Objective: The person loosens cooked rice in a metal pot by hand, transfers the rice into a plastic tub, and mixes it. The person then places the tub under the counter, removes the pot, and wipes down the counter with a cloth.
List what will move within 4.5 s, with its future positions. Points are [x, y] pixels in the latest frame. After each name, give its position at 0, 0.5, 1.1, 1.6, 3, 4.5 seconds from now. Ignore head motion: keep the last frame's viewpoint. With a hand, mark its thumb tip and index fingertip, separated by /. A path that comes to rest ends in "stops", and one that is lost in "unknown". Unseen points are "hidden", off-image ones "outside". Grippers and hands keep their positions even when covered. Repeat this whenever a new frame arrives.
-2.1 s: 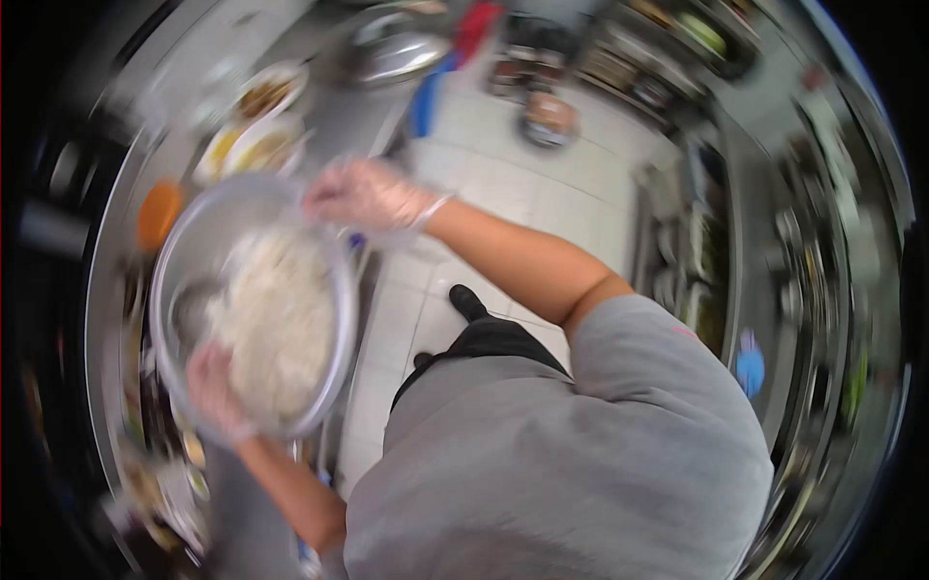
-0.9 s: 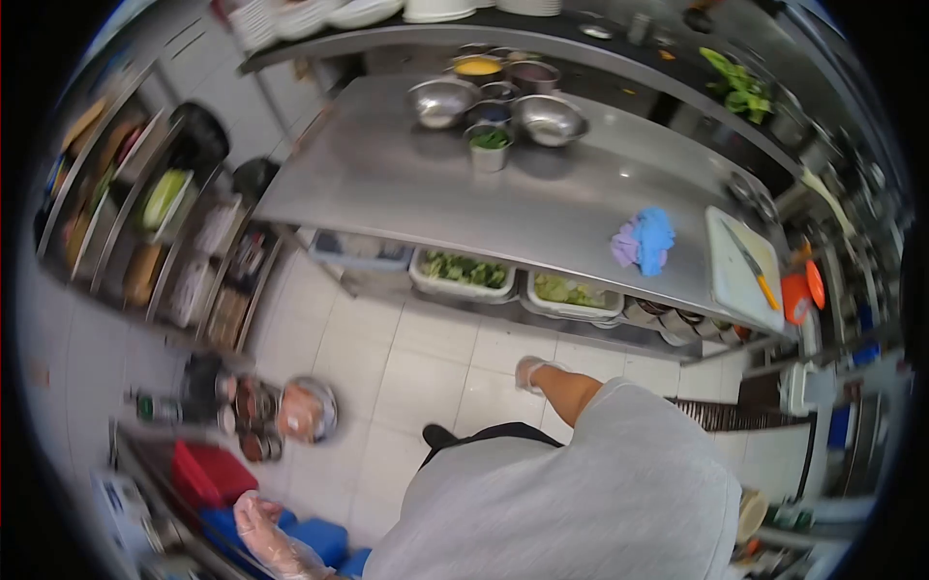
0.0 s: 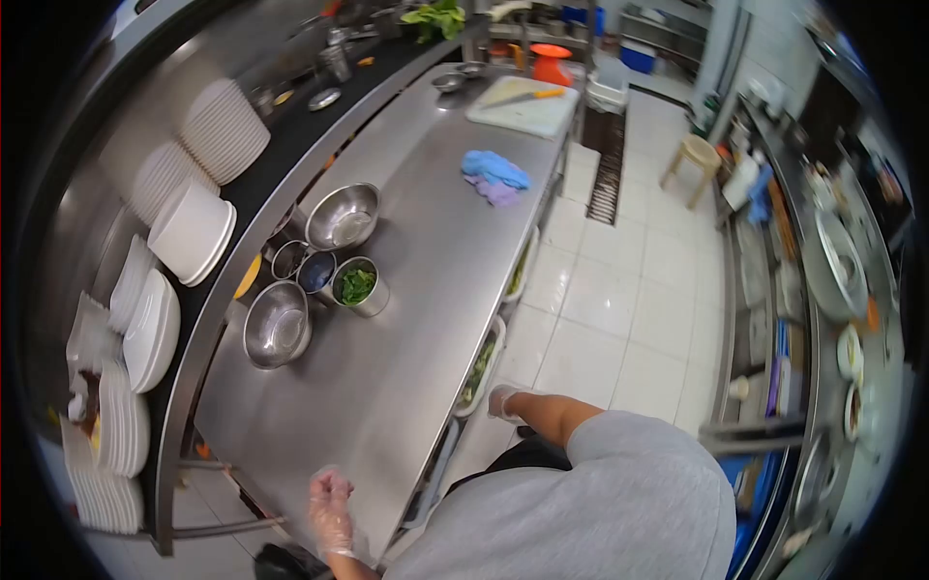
gray plastic tub: [433, 476] [429, 485] [445, 483] [492, 515] [688, 341] [789, 158]
left hand: [341, 480]/[335, 473] [322, 541]/[321, 533] [350, 579]/[354, 573] [425, 538]/[428, 534] [654, 320]/[647, 322] [762, 138]/[759, 142]
right hand: [492, 416]/[498, 411] [428, 504]/[437, 497] [471, 521]/[471, 517] [553, 549]/[552, 547] [684, 437]/[686, 438] [795, 199]/[798, 207]

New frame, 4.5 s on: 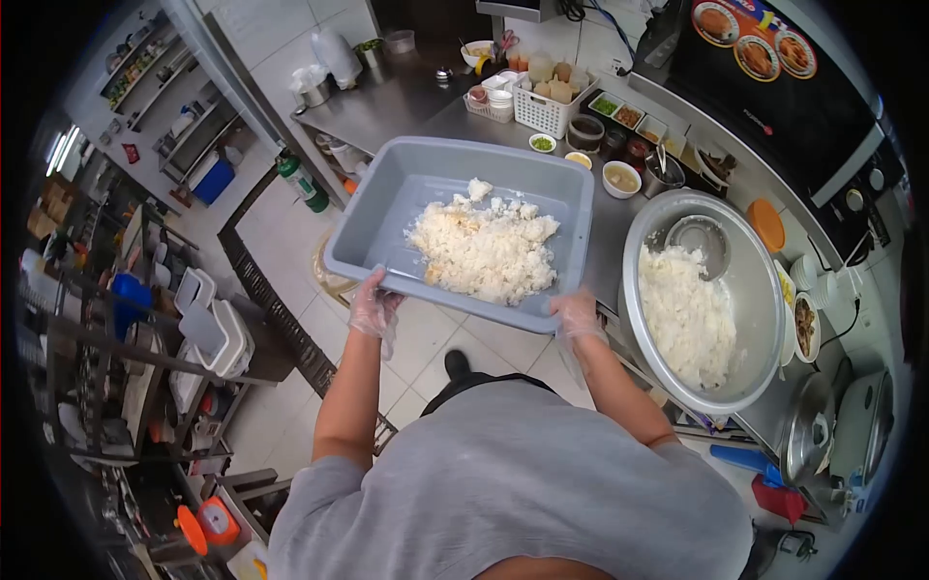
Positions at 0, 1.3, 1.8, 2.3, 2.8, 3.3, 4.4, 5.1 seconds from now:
gray plastic tub: [462, 229] [482, 201] stops
left hand: [383, 269]/[386, 264] [477, 180]/[482, 172] [493, 167]/[492, 161] [455, 155]/[455, 161] [468, 181]/[473, 191] [476, 156]/[491, 161] [496, 196]/[505, 183] [473, 168]/[475, 161]
right hand: [551, 302]/[562, 290] [506, 209]/[518, 195] [483, 182]/[501, 177] [482, 173]/[504, 178] [478, 205]/[513, 202] [463, 166]/[487, 157] [494, 185]/[504, 178] [506, 170]/[517, 173]

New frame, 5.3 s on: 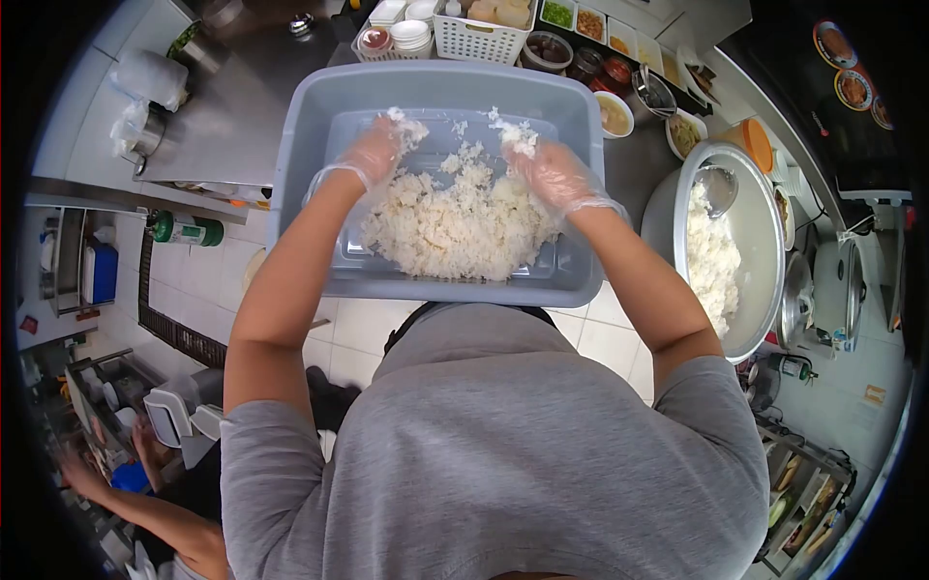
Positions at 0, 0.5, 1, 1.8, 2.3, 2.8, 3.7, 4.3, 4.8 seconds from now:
left hand: [400, 144]/[399, 138] [453, 184]/[444, 169] [464, 152]/[462, 137] [397, 195]/[380, 168] [495, 198]/[519, 185] [465, 235]/[462, 195] [511, 175]/[498, 134] [718, 285]/[727, 275] [718, 281]/[730, 256]
right hand: [513, 165]/[524, 158] [479, 211]/[502, 173] [461, 186]/[467, 143] [518, 184]/[540, 160] [545, 171]/[560, 135] [530, 198]/[543, 162] [690, 223]/[689, 178] [724, 241]/[708, 241] [719, 227]/[683, 223]

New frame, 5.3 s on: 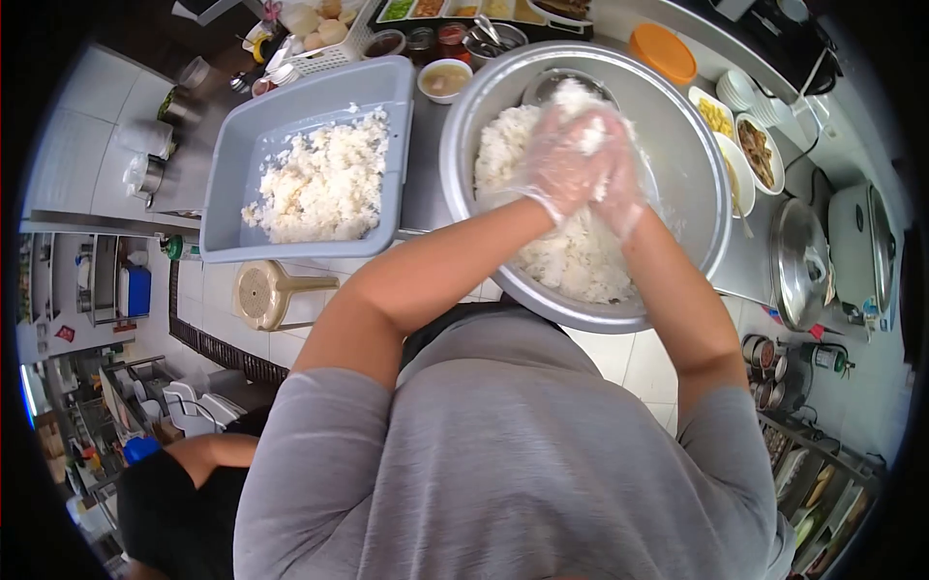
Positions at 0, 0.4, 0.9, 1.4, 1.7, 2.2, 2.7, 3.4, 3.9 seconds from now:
small metal bowl: [566, 87] [566, 87] [566, 87] [566, 87] [566, 87] [566, 87] [566, 87] [557, 121] [546, 140]
left hand: [609, 158]/[592, 116] [592, 159]/[594, 113] [321, 117]/[323, 76] [300, 144]/[300, 126] [288, 125]/[293, 128] [341, 199]/[347, 179] [365, 180]/[376, 167] [464, 160]/[491, 115] [467, 152]/[492, 110]
right hand: [608, 119]/[579, 116] [635, 135]/[608, 105] [367, 90]/[393, 68] [323, 136]/[353, 116] [313, 133]/[355, 127] [321, 145]/[331, 113] [502, 102]/[516, 80] [594, 141]/[591, 116] [561, 190]/[561, 192]

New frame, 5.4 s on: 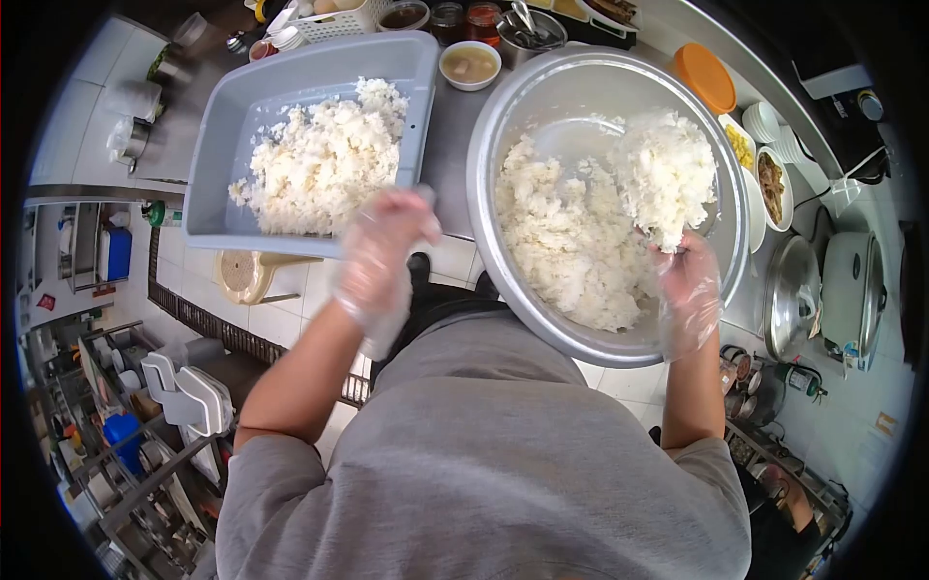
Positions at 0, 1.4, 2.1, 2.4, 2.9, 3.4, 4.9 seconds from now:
small metal bowl: [665, 177] [260, 122] [267, 145] stops
left hand: [421, 218]/[422, 210] [224, 140]/[227, 129] [334, 133]/[349, 116] [350, 169]/[364, 148] [294, 177]/[299, 157] [299, 189]/[317, 178] [304, 167]/[307, 156]
right hand: [676, 237]/[659, 214] [275, 150]/[260, 124] [346, 161]/[355, 139] [370, 172]/[384, 159] [310, 197]/[316, 182] [341, 190]/[340, 170] [291, 166]/[303, 150]

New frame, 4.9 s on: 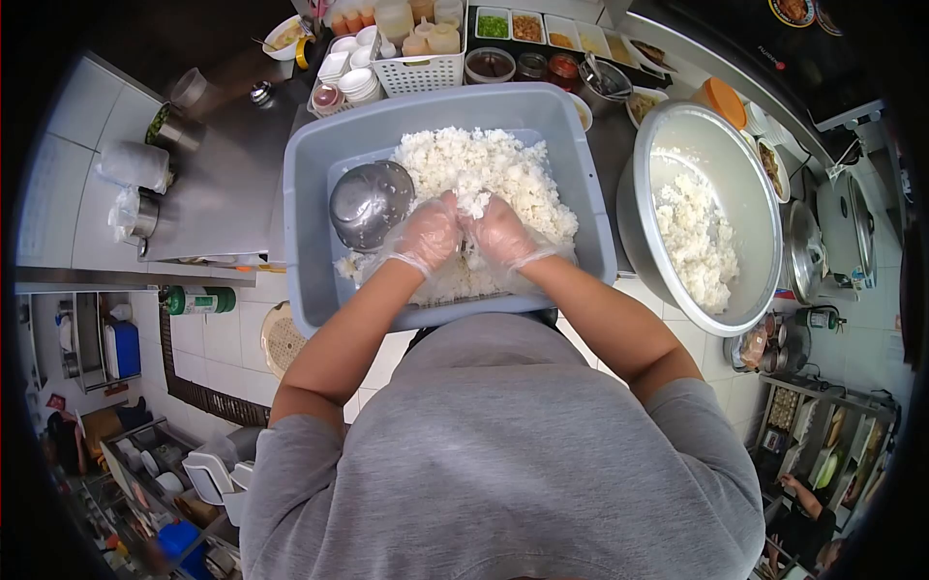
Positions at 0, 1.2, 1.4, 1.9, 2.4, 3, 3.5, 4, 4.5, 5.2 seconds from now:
left hand: [459, 220]/[453, 209] [453, 241]/[446, 225] [446, 228]/[431, 217] [429, 229]/[430, 206] [650, 207]/[644, 203] [697, 262]/[706, 256] [693, 261]/[706, 239] [725, 233]/[719, 190] [748, 203]/[730, 185] [530, 154]/[523, 132]
right hand: [455, 219]/[456, 202] [496, 220]/[498, 213] [495, 224]/[495, 186] [489, 245]/[487, 203] [724, 213]/[734, 209] [711, 235]/[695, 230] [668, 209]/[635, 209] [711, 188]/[682, 180] [757, 205]/[734, 193] [535, 163]/[540, 134]

